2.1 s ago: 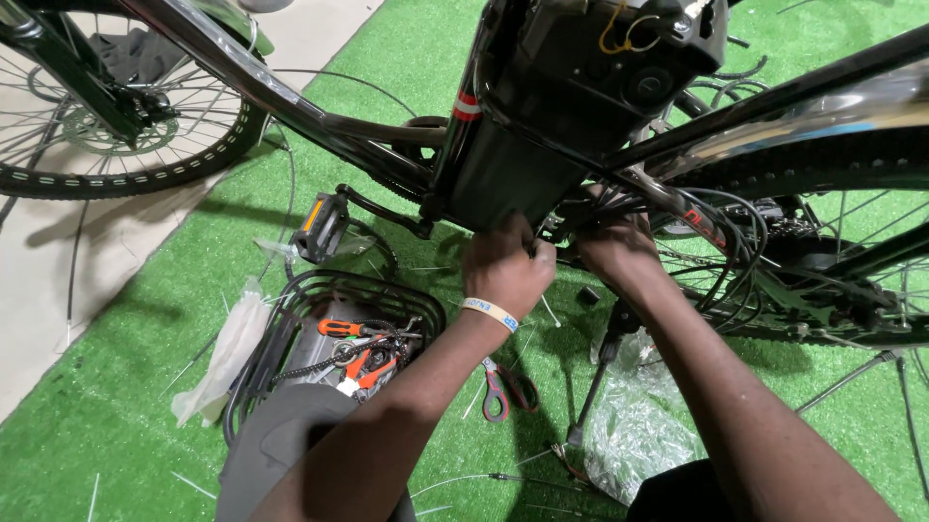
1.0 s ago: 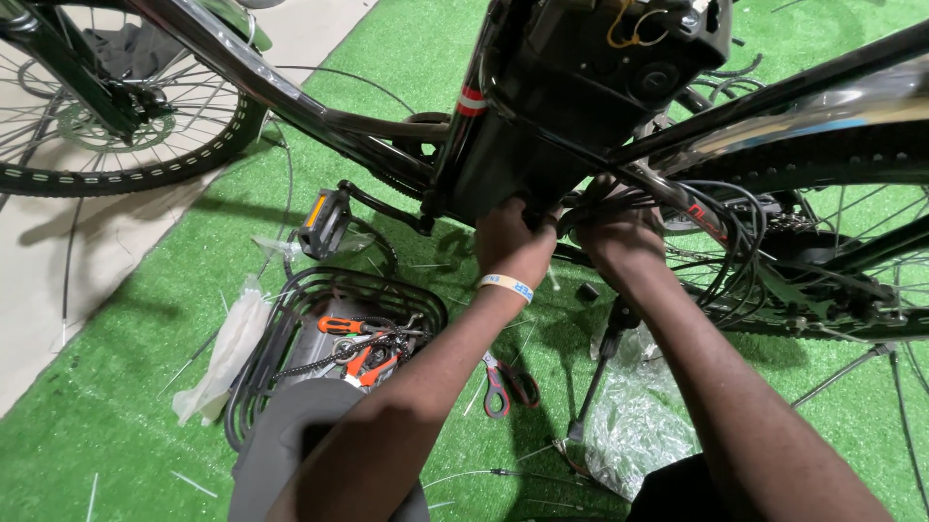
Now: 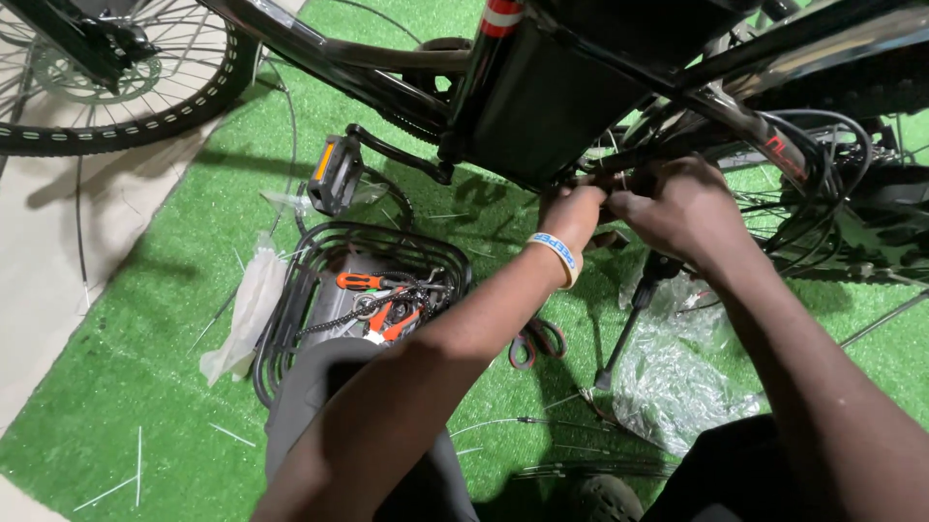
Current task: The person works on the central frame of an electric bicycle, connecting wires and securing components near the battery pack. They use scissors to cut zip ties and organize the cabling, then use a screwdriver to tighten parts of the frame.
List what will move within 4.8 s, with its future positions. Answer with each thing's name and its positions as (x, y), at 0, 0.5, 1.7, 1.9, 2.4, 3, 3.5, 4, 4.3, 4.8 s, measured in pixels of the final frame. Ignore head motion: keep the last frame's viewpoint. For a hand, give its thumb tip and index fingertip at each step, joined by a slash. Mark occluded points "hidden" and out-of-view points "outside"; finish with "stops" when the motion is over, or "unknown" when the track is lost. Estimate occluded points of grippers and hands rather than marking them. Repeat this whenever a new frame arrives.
left hand: (605, 192)/(597, 188) (603, 198)/(597, 188) (579, 203)/(578, 179) (579, 204)/(581, 180) (582, 203)/(586, 180) (593, 202)/(581, 176) (577, 198)/(583, 177) (598, 216)/(605, 180) (611, 226)/(610, 200) (602, 227)/(614, 219)
right hand: (605, 201)/(638, 208) (623, 218)/(627, 212) (630, 176)/(635, 180) (632, 174)/(636, 178) (633, 171)/(638, 175) (617, 184)/(618, 186) (603, 192)/(604, 181) (627, 179)/(623, 182) (633, 182)/(641, 192) (637, 175)/(632, 189)

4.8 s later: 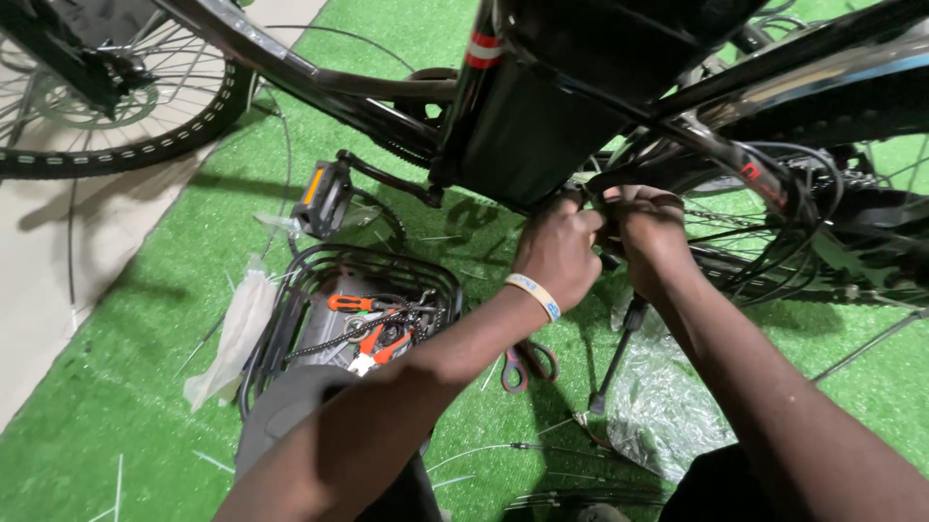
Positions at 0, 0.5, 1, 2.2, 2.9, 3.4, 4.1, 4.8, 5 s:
clear crumpled plastic wrap: (665, 403) (665, 403) (665, 403) (588, 300) (589, 297) (725, 366) outside outside outside
left hand: (583, 241)/(595, 233) (405, 233)/(397, 231) (392, 198)/(384, 208) (579, 279)/(571, 270) (582, 277)/(570, 268) (673, 348)/(665, 340) (697, 335)/(698, 323) (698, 326)/(701, 314) (660, 306)/(667, 291)
right hand: (616, 191)/(611, 205) (536, 298)/(544, 290) (561, 338)/(567, 347) (593, 308)/(621, 244) (585, 303)/(595, 260) (718, 350)/(703, 342) outside (848, 296)/(837, 306) (819, 285)/(814, 292)

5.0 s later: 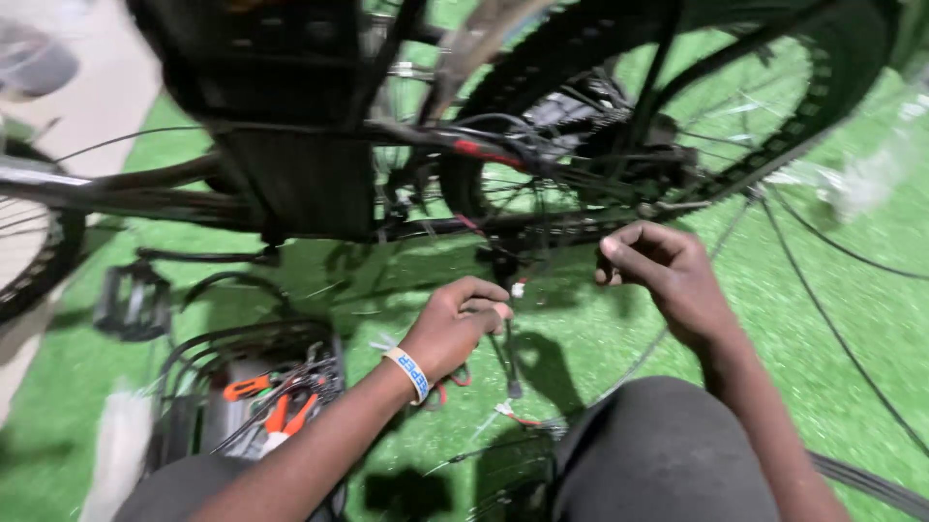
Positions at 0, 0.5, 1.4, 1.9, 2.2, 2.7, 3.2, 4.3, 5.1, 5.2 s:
left hand: (497, 316)/(504, 296) (351, 268)/(348, 254) (368, 231)/(384, 233) (388, 222)/(388, 214) (392, 218)/(390, 210) (395, 210)/(392, 218) (390, 208)/(389, 209) (365, 222)/(377, 224) (378, 216)/(381, 216) (386, 204)/(386, 221)
right hand: (602, 249)/(606, 254) (389, 289)/(431, 271) (376, 246)/(386, 217) (393, 246)/(390, 213) (396, 250)/(406, 217) (401, 261)/(421, 236) (415, 260)/(413, 215) (378, 227)/(388, 209) (392, 240)/(405, 229) (407, 255)/(410, 218)

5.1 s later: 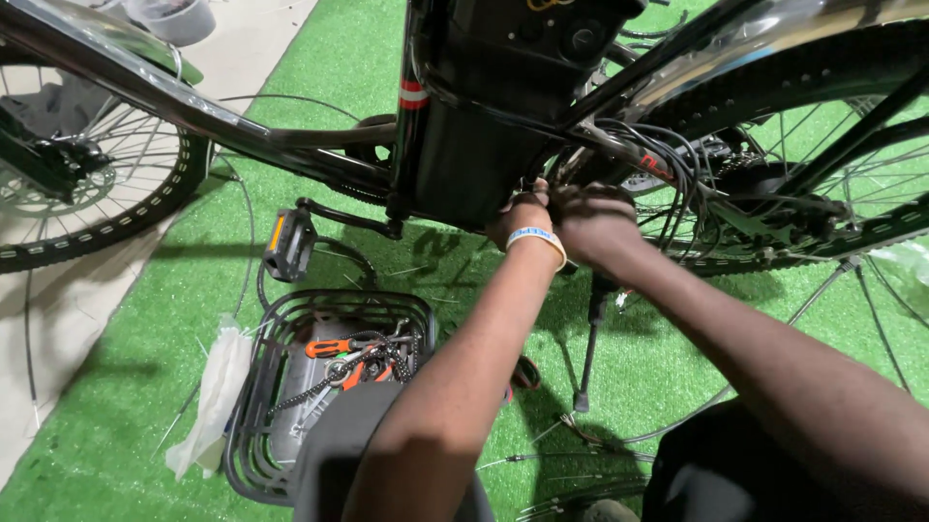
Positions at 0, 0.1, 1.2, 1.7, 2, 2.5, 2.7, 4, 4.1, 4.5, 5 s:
bundle of black cables: (679, 177) (679, 177) (679, 177) (679, 177) (679, 177) (679, 177) (679, 177) (679, 177) (679, 177) (679, 177) (665, 145)
left hand: (530, 196)/(531, 197) (548, 185)/(535, 202) (537, 179)/(541, 200) (544, 199)/(547, 209) (528, 216)/(518, 214) (517, 210)/(518, 217) (520, 195)/(502, 210) (550, 180)/(563, 193) (552, 175)/(566, 191) (541, 202)/(535, 214) (560, 182)/(559, 172)
right hand: (557, 217)/(561, 212) (566, 234)/(569, 204) (563, 205)/(575, 190) (564, 240)/(572, 224) (544, 247)/(559, 225) (538, 203)/(552, 189) (559, 206)/(560, 165) (567, 195)/(583, 169) (564, 200)/(576, 171) (574, 223)/(590, 202) (653, 123)/(685, 103)

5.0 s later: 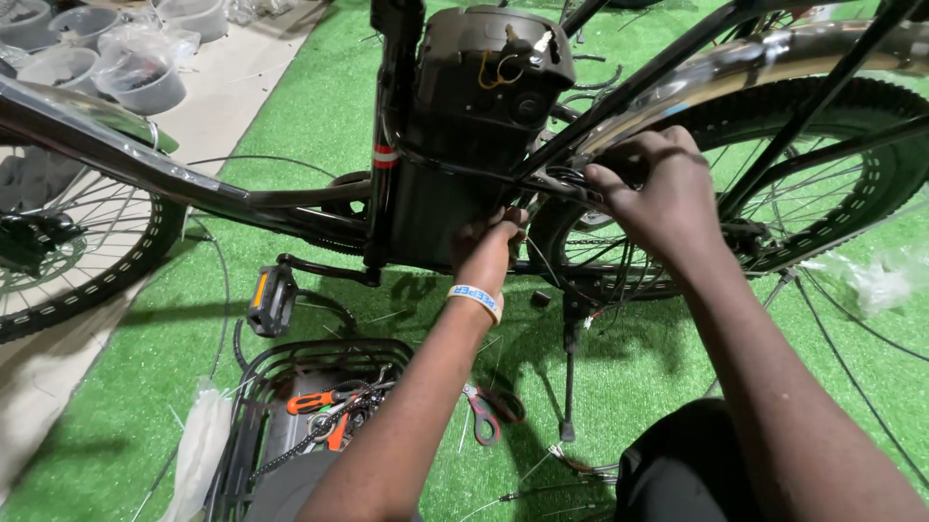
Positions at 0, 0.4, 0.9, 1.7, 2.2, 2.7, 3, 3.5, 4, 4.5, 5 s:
bundle of black cables: (602, 191) (591, 186) (583, 183) (585, 183) (596, 185) (606, 181) (594, 177) (595, 187) (592, 179) (593, 172) (622, 220)
left hand: (518, 224)/(518, 215) (517, 220)/(517, 202) (541, 219)/(531, 204) (529, 187)/(536, 183) (520, 183)/(532, 182) (535, 205)/(544, 195) (516, 231)/(509, 216) (532, 220)/(522, 199) (512, 230)/(503, 207) (503, 240)/(496, 232) (444, 295)/(449, 278)
right hand: (591, 174)/(615, 157) (583, 175)/(576, 161) (587, 200)/(575, 164) (572, 186)/(578, 168) (620, 173)/(613, 171) (609, 171)/(600, 153) (624, 176)/(602, 166) (591, 208)/(583, 175) (597, 185)/(585, 162) (593, 165)/(606, 153) (501, 356)/(499, 339)

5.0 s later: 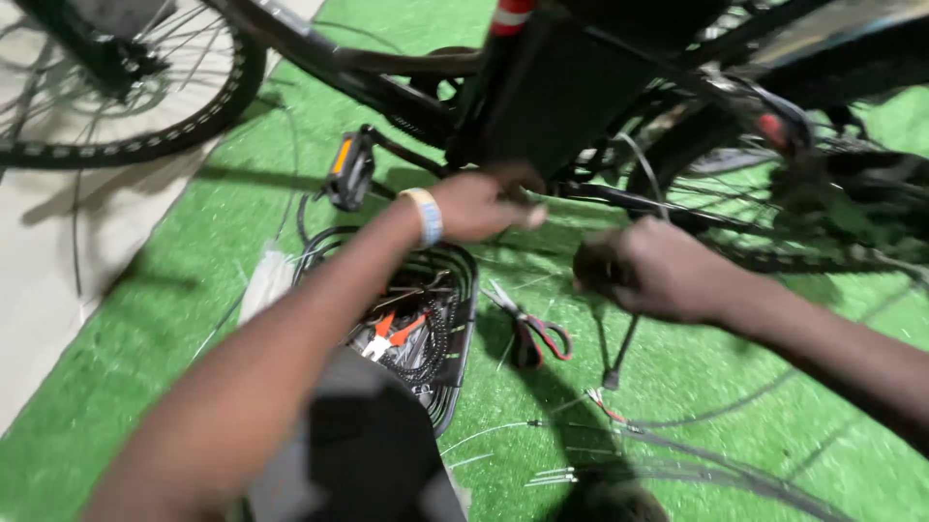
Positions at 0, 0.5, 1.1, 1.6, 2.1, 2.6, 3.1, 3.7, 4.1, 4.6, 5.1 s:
red and grey scissors: (527, 325) (527, 325) (527, 325) (527, 325) (527, 325) (527, 325) (516, 328) (505, 332) (510, 313) (578, 354) (898, 441)
black spiral cable wrap: (433, 334) (405, 303) (378, 352) (426, 285) (492, 204) (377, 211) (467, 350) (407, 315) (407, 293) (504, 307) outside
left hand: (529, 212)/(533, 194) (443, 323)/(419, 315) (385, 361)/(385, 351) (402, 298)/(411, 281) (421, 366)/(394, 349) (432, 360)/(425, 337) (474, 353)/(462, 330) (447, 386)/(464, 357) (459, 351)/(477, 346) (535, 369)/(546, 339) (847, 459)/(864, 399)
right hand: (584, 290)/(585, 271) (440, 280)/(439, 276) (427, 376)/(408, 349) (468, 305)/(431, 231) (483, 226)/(458, 204) (447, 237)/(429, 222) (481, 390)/(472, 372) (527, 344)/(533, 341) (529, 341)/(544, 320) (590, 376)/(594, 368) outside/(864, 491)

